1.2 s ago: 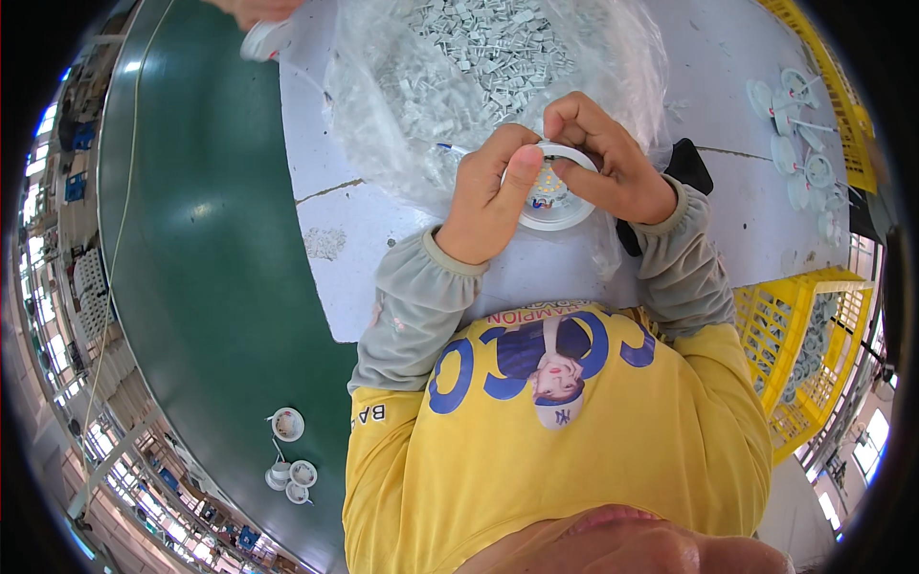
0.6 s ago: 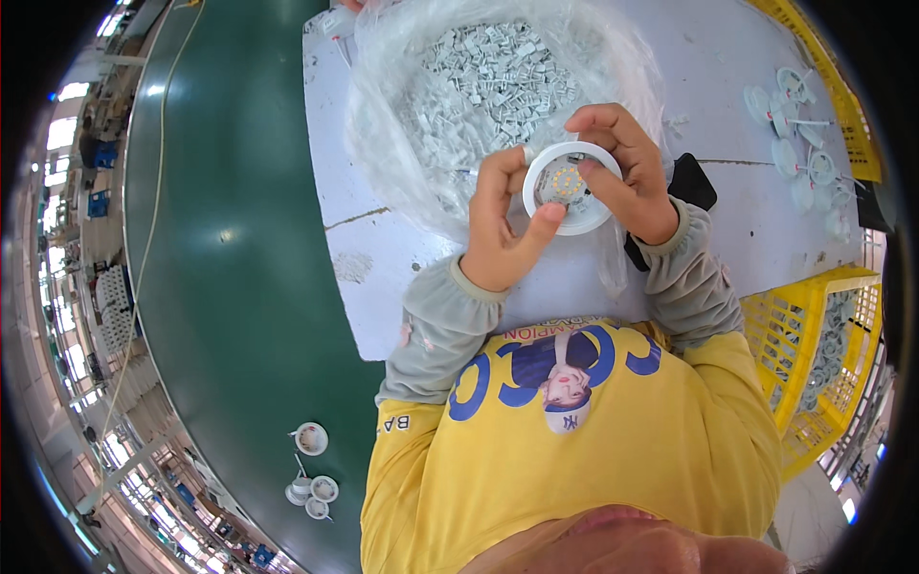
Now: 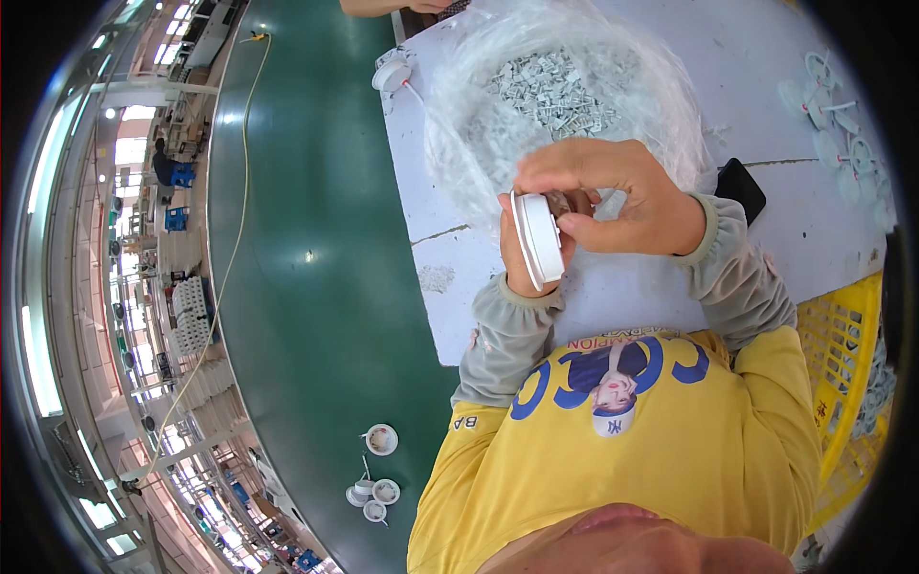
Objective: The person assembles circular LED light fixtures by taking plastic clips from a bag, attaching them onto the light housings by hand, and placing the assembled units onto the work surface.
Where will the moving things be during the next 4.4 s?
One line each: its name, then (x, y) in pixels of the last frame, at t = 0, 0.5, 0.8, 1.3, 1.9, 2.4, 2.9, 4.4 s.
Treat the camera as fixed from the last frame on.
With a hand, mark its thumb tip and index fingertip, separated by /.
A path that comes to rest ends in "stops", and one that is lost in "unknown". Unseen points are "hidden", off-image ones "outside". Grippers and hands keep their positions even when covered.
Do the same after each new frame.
round white LED light housing with wire: (537, 238) (544, 236) (541, 228) (534, 217) (561, 229) hidden hidden hidden
small grey-white plastic clip: (718, 133) (718, 133) (718, 133) (718, 133) (718, 133) (718, 133) (718, 133) (714, 94)
left hand: (497, 202)/(556, 169) (491, 204)/(568, 178) (504, 207)/(568, 179) (501, 186)/(551, 175) (558, 184)/(572, 166) (547, 175)/(564, 169) (557, 178)/(572, 171) (558, 182)/(571, 174)
right hand: (575, 224)/(540, 191) (583, 233)/(552, 198) (571, 230)/(554, 185) (565, 249)/(561, 206) (658, 228)/(656, 209) unknown

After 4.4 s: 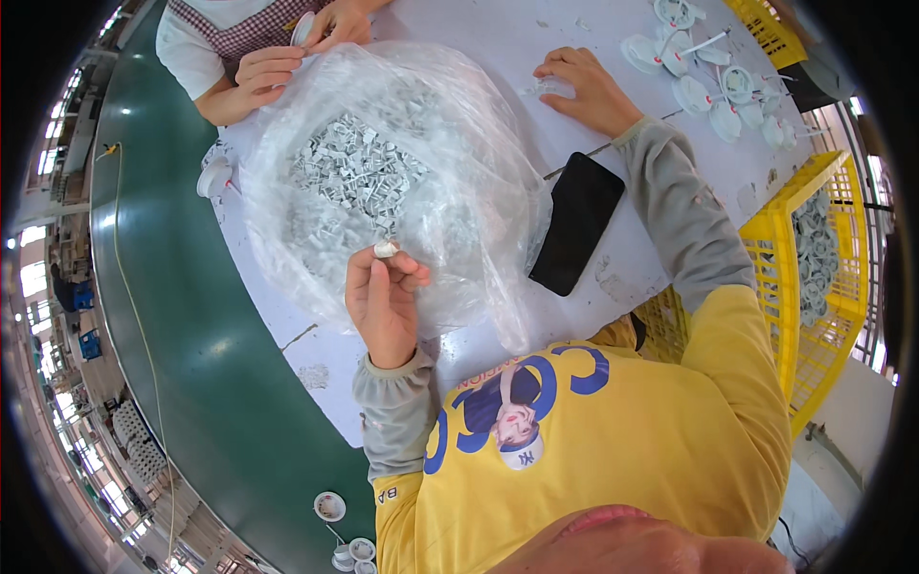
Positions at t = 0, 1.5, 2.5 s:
small grey-white plastic clip: (537, 86) (525, 117) hidden
right hand: (553, 98)/(543, 76) (541, 123)/(540, 109) (573, 294)/(555, 253)

